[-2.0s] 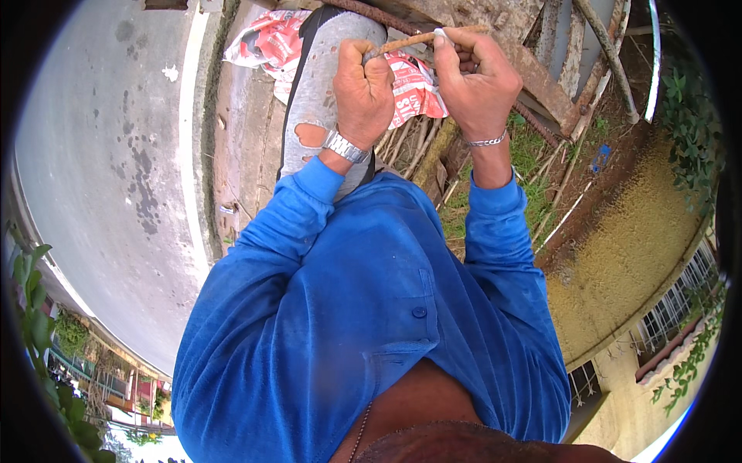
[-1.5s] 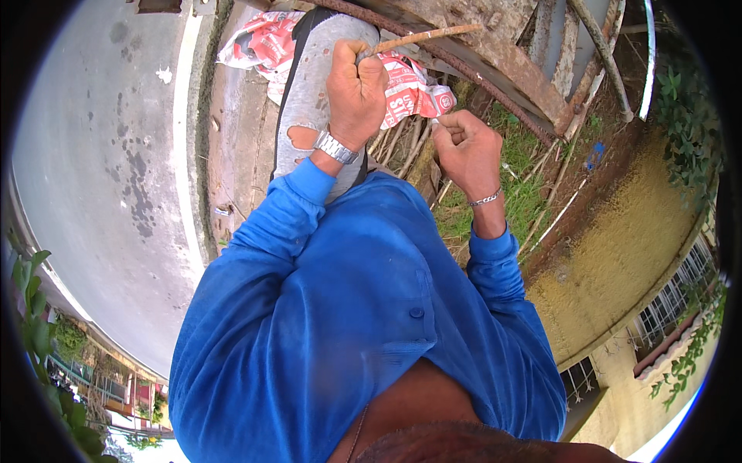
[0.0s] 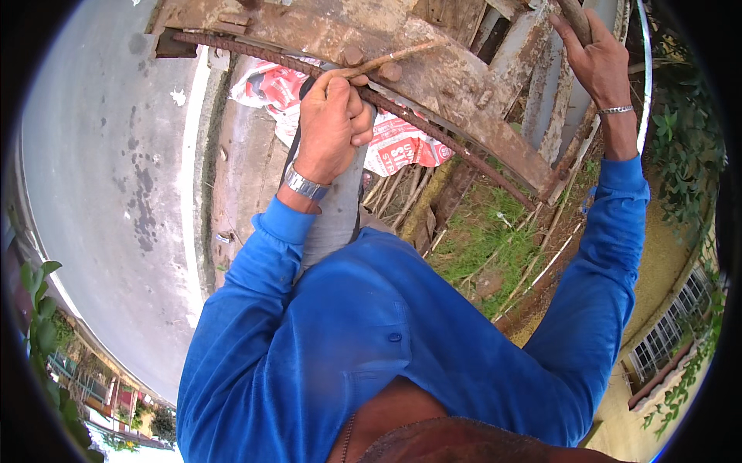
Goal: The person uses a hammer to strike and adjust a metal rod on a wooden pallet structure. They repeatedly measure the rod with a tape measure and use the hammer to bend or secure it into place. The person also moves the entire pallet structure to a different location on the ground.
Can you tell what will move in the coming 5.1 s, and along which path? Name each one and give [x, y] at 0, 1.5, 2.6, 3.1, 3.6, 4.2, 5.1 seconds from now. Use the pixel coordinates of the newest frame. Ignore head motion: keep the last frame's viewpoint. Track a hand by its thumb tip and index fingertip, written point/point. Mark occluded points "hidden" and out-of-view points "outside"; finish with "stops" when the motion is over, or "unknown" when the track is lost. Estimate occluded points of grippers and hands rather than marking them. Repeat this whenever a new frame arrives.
short rusty rebar piece: [365, 67] [353, 73] [347, 73] [339, 81] [345, 66] [350, 61] [366, 58]
long rusty metal pipe: [574, 17] [528, 49] [511, 47] [509, 69] [508, 84] [516, 88] [477, 166]
left hand: [342, 75]/[361, 79] [340, 73]/[365, 80] [324, 75]/[350, 83] [314, 81]/[341, 91] [326, 69]/[345, 81] [333, 63]/[347, 79] [350, 71]/[353, 81]
right hand: [548, 19]/[560, 8] [561, 54]/[572, 43] [633, 67]/[639, 58] unknown

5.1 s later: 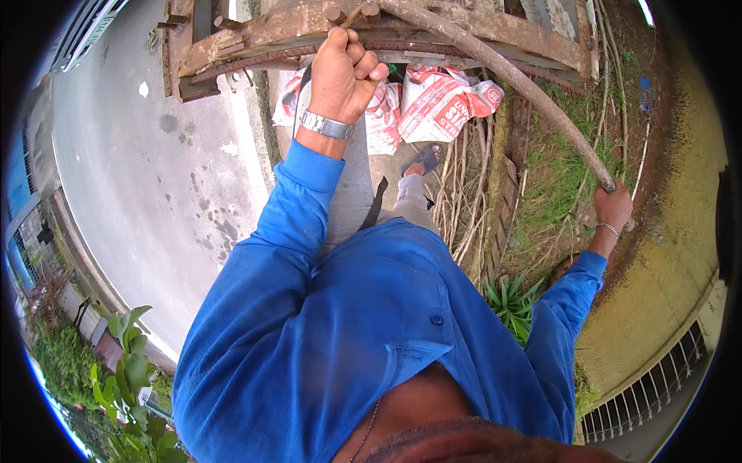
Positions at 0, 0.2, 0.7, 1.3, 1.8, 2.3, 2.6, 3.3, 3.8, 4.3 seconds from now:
short rusty rebar piece: [351, 17] [346, 10] [359, 2] outside outside [381, 59] outside outside stops
long rusty metal pipe: [522, 84] [530, 73] [531, 134] [482, 141] [569, 154] [590, 125] [595, 12] outside outside outside
left hand: [346, 34]/[352, 40] [331, 18]/[346, 31] outside [333, 15]/[352, 23] [325, 10]/[353, 9] [331, 106]/[380, 129] [304, 41]/[315, 27] unknown
right hand: [605, 184]/[611, 187] [608, 175]/[614, 175] [553, 225]/[559, 224] [513, 253]/[520, 259] [502, 247]/[503, 248] [541, 183]/[541, 186] [575, 100]/[577, 102] [569, 24]/[582, 28] stops

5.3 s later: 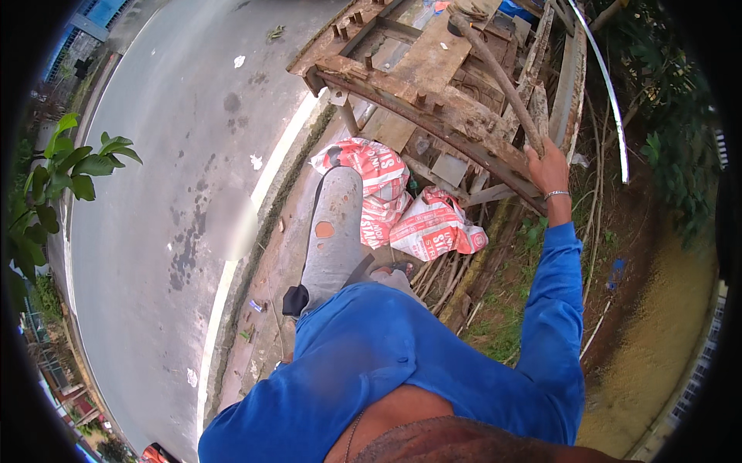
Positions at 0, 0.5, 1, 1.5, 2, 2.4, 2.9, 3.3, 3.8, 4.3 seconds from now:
long rusty metal pipe: [514, 98] [481, 98] stops
left hand: [296, 346]/[296, 347] [277, 255]/[282, 251] [219, 269]/[222, 266] [202, 204]/[207, 201] [202, 199]/[204, 207] [190, 126]/[189, 131] outside outside outside outside
right hand: [529, 147]/[541, 140] [507, 125]/[513, 107] [493, 107]/[505, 92] [313, 216]/[322, 218] [214, 81]/[217, 80] [252, 88]/[258, 91] [281, 105]/[284, 109] [313, 28]/[317, 31] outside outside

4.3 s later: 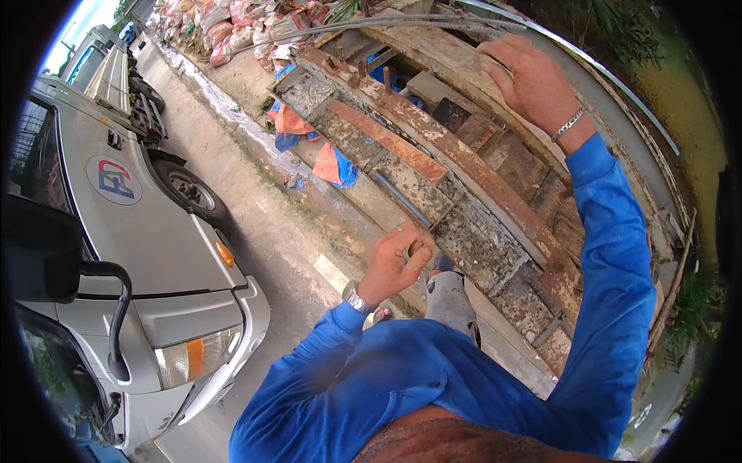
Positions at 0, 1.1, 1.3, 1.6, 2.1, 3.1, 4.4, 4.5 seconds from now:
long gray ribbed rebar: [400, 22] [379, 52] [395, 69] [422, 98] [467, 124] [540, 177] [485, 102] [489, 102]
left hand: [425, 260]/[424, 249] [362, 319]/[361, 316] [345, 329]/[345, 326] [333, 373]/[333, 372] [344, 396]/[344, 394] [384, 279]/[386, 266] [448, 67]/[471, 73] [456, 68]/[478, 76]
right hand: [499, 68]/[496, 56] [507, 69]/[500, 55] [538, 53]/[529, 37] [590, 128]/[582, 106] [566, 172]/[567, 155] [572, 182]/[574, 159] [623, 194]/[622, 173] [632, 200]/[631, 180]

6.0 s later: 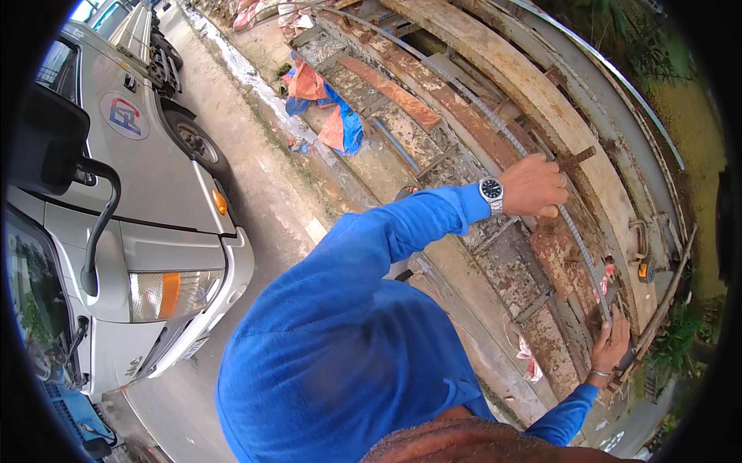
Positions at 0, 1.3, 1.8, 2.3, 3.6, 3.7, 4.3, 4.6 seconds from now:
long gray ribbed rebar: [487, 112] [534, 68] [540, 71] [538, 109] [516, 187] [526, 198] [575, 234] [573, 228]
left hand: [551, 213]/[550, 197] [619, 164]/[609, 154] [669, 246]/[668, 240] [630, 248]/[626, 239] [564, 261]/[565, 249] [566, 262]/[569, 251] [576, 249]/[577, 232] [576, 239]/[576, 226]

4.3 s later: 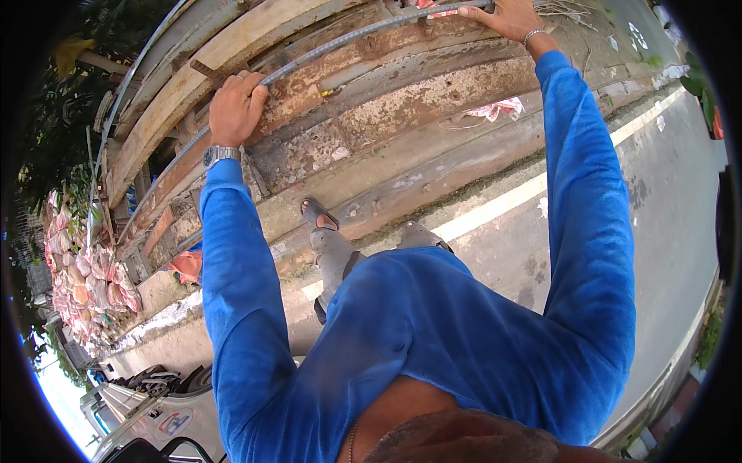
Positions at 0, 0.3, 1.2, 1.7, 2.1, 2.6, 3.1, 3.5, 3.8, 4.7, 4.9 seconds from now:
long rusty metal pipe: hidden hidden hidden hidden hidden hidden hidden [609, 1] [616, 24] [583, 68] [578, 67]
long gray ribbed rebar: [249, 90] [248, 90] [301, 51] [295, 65] [296, 78] [309, 77] [304, 82] [294, 80] [288, 86] [292, 82] [295, 80]
left hand: [269, 84]/[263, 78] [266, 82]/[264, 75] [283, 13]/[293, 25] [306, 39]/[292, 55] [317, 47]/[308, 64] [323, 41]/[309, 63] [314, 46]/[301, 70] [297, 53]/[285, 73] [297, 54]/[286, 73] [312, 59]/[296, 77] [315, 57]/[300, 76]
right hand: [466, 12]/outside [463, 13]/outside [453, 5]/outside outside [394, 7]/outside outside outside outside [586, 58]/[576, 53] [583, 119]/[576, 139] [587, 121]/[581, 144]

